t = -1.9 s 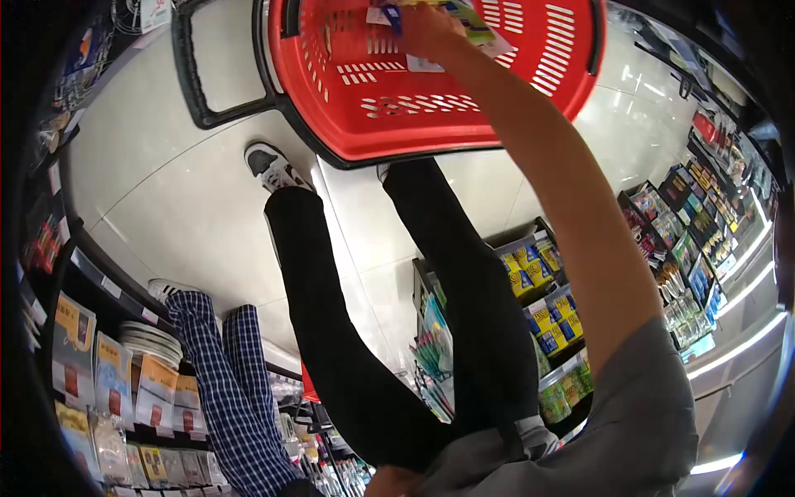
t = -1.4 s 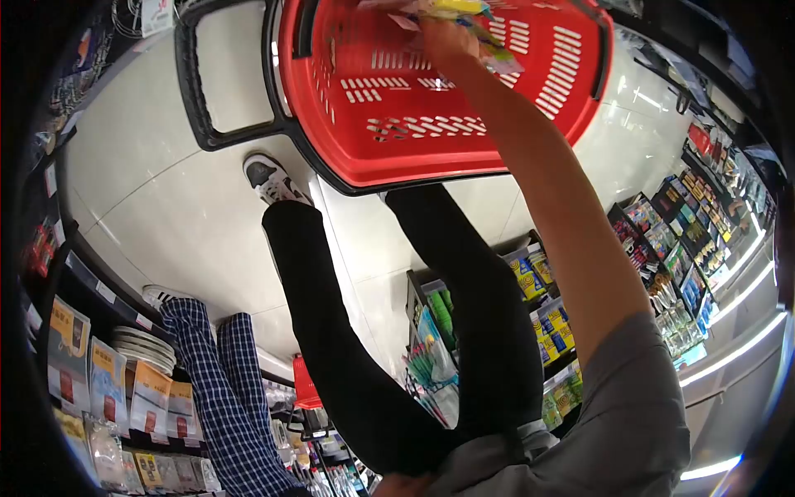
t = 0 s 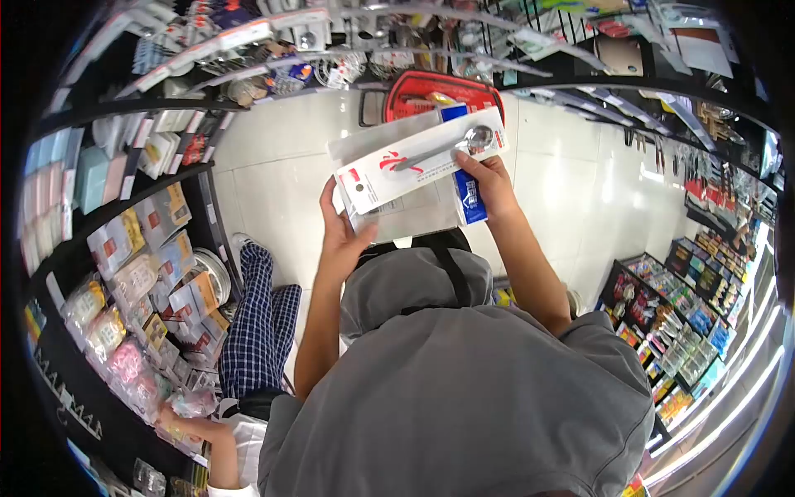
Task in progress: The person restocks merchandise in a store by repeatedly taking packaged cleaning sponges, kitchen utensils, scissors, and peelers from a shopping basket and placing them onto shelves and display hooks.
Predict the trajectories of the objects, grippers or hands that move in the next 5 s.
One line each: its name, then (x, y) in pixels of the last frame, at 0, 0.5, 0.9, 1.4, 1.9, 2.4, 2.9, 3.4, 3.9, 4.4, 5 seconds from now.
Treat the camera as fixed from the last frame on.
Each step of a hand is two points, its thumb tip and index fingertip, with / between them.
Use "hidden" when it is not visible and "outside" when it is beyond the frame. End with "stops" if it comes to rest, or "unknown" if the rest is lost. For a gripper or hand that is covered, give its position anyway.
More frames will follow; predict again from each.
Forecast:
spoon on white card: (420, 159) (329, 206) (310, 225) (327, 174) (267, 134) (250, 109) (226, 92) (215, 75) (247, 96) stops
bamboo trivet in blue-topped bag: (416, 203) (326, 244) (319, 256) (300, 205) (334, 234) (327, 220) (329, 224) (329, 221) stops
left hand: (372, 220)/(333, 176) (286, 241)/(250, 206) (302, 248)/(279, 212) (290, 221)/(275, 209) (324, 244)/(323, 243) (334, 238)/(325, 229) stops
right hand: (458, 157)/(452, 145) (429, 177)/(439, 137) (328, 230)/(317, 196) (313, 154)/(318, 145) (265, 120)/(267, 113) (248, 99)/(249, 92) (222, 83)/(224, 74) (207, 61)/(210, 49) (241, 79)/(242, 72) (248, 73)/(247, 68) (252, 77)/(251, 70)

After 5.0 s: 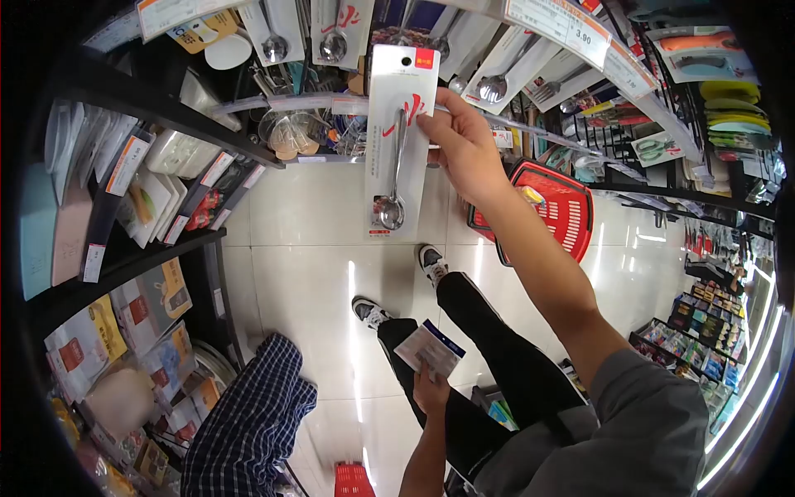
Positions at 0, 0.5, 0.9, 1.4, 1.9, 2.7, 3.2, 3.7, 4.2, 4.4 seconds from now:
spoon on white card: (400, 143) (406, 136) (375, 57) (471, 118) (487, 80) (476, 222) hidden hidden hidden hidden
left hand: (439, 374)/(425, 359) (438, 375)/(425, 361) (438, 374)/(425, 360) (438, 375)/(426, 361) (438, 373)/(425, 358) (434, 382)/(418, 369) (440, 386)/(425, 375) (437, 381)/(423, 373) stops
right hand: (422, 118)/(413, 101) (430, 110)/(424, 97) (413, 38)/(420, 30) (504, 108)/(505, 105) (517, 86)/(521, 91) (506, 206)/(512, 197) unknown

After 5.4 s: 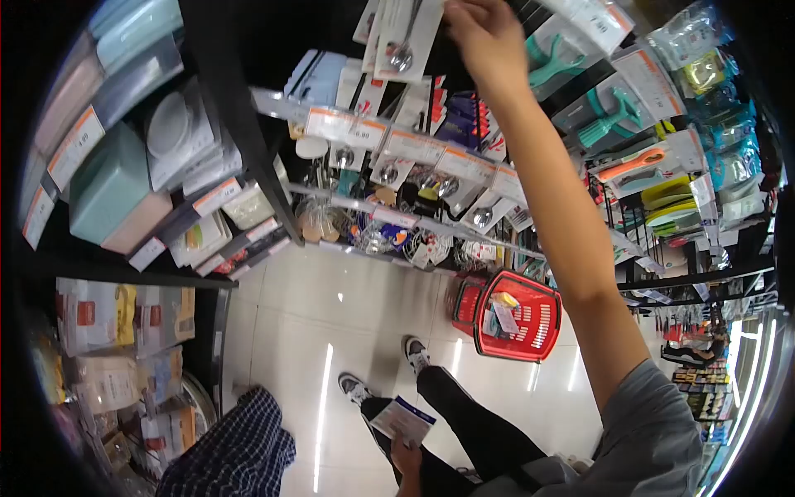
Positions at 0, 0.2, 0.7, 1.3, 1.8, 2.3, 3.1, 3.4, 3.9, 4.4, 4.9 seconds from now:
bamboo trivet in blue-topped bag: (402, 421) (399, 418) (372, 353) (444, 356) (478, 409) (549, 442) (648, 387) (653, 343) (669, 256) (667, 241) (665, 226)
left hand: (412, 442)/(399, 430) (408, 439)/(394, 428) (385, 391)/(362, 379) (422, 399)/(428, 397) (461, 435)/(454, 424) (546, 473)/(545, 469) (672, 388)/(670, 382) (687, 327)/(681, 322) (695, 244)/(690, 237) (691, 234)/(692, 229) (694, 226)/(689, 218)
right hand: (453, 9)/outside (475, 187)/(473, 174) (400, 349)/(404, 335) (436, 326)/(417, 327) (512, 396)/(486, 396) (601, 449)/(591, 443) (676, 394)/(682, 377) (682, 335)/(682, 331) (705, 261)/(703, 255) (700, 249)/(697, 244) (697, 233)/(694, 228)

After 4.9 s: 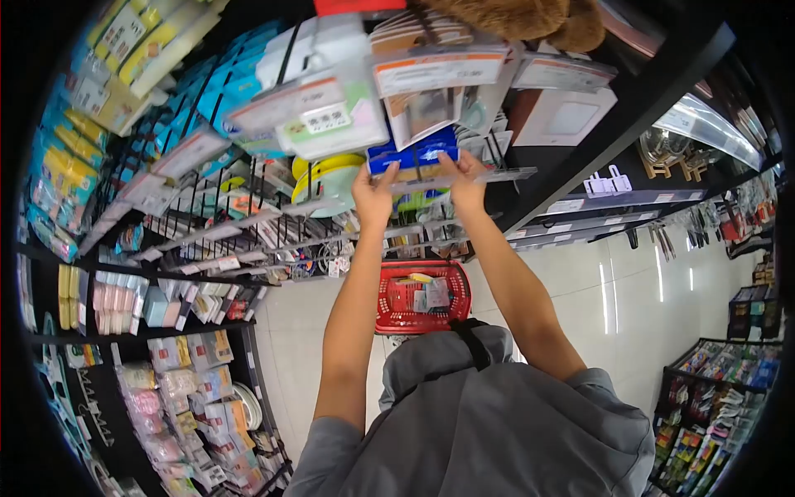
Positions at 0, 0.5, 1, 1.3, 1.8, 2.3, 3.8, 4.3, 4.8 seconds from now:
left hand: (395, 168)/(389, 162) (369, 410)/(371, 405) (347, 449)/(354, 449) (337, 456)/(346, 449) (359, 435)/(364, 440) (399, 453)/(396, 456) (399, 333)/(404, 325) (401, 332)/(405, 323) (407, 324)/(398, 306)
right hand: (441, 160)/(442, 154) (492, 370)/(494, 363) (476, 400)/(484, 390) (478, 426)/(487, 418) (492, 417)/(492, 414) (471, 425)/(478, 426) (427, 314)/(413, 303) (431, 294)/(424, 289) (429, 305)/(429, 289)

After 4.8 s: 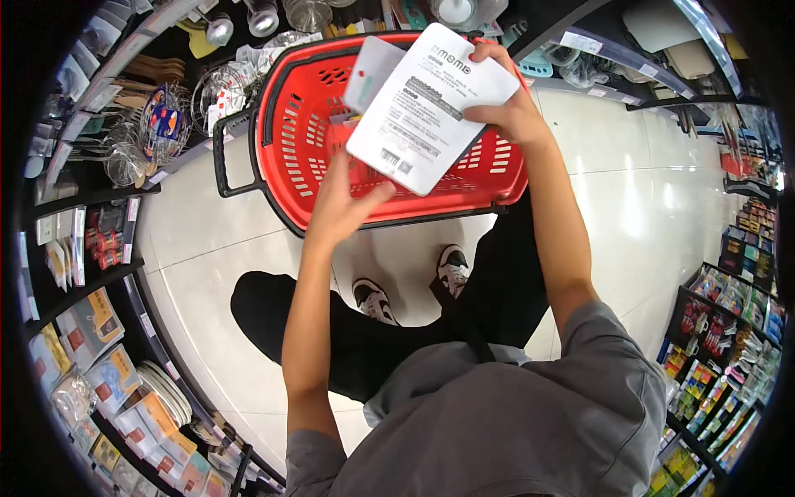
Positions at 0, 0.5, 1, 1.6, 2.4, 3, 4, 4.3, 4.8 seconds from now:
packaged teal wide-head peeler: (431, 109) (366, 117) (369, 114) (406, 105) (427, 261) hidden hidden hidden hidden
packaged teal peeler: (375, 75) (411, 163) (329, 56) (335, 82) (225, 219) hidden hidden hidden hidden
left hand: (392, 191)/(359, 143) (345, 146)/(329, 124) (350, 172)/(356, 149) (380, 173)/(369, 131) (195, 227)/(185, 205) unknown
right hand: (464, 122)/(469, 63) (415, 151)/(416, 89) (427, 137)/(411, 96) (418, 134)/(409, 119) (443, 250)/(436, 197) unknown

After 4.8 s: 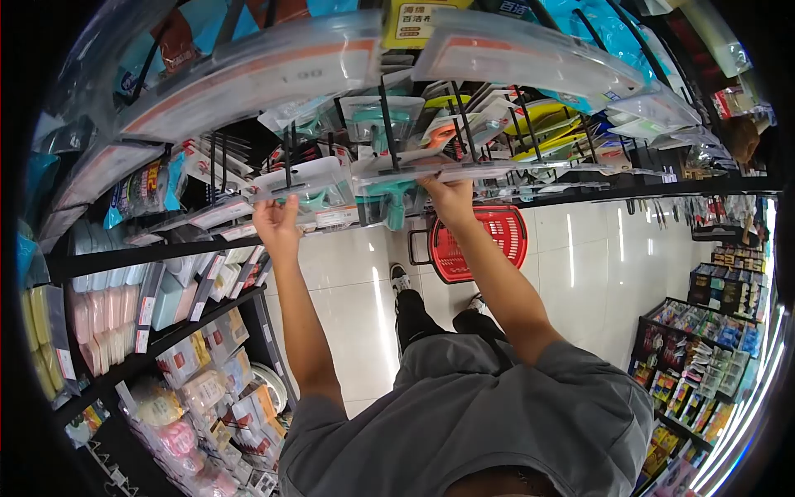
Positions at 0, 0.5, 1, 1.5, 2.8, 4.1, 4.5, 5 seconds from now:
packaged teal wide-head peeler: (390, 193) (381, 156) (383, 142) hidden hidden hidden hidden hidden
packaged teal peeler: (308, 190) (307, 164) (301, 150) hidden hidden hidden hidden hidden
left hand: (295, 197)/(280, 187) (294, 171)/(278, 155) (305, 207)/(279, 199) (438, 327)/(431, 322) (454, 238)/(459, 227) (473, 234)/(473, 235) (472, 242)/(472, 242) (475, 242)/(476, 240)
right hand: (413, 175)/(415, 162) (401, 143)/(401, 139) (435, 201)/(436, 182) (494, 343)/(498, 342) (486, 341)/(498, 336) stops

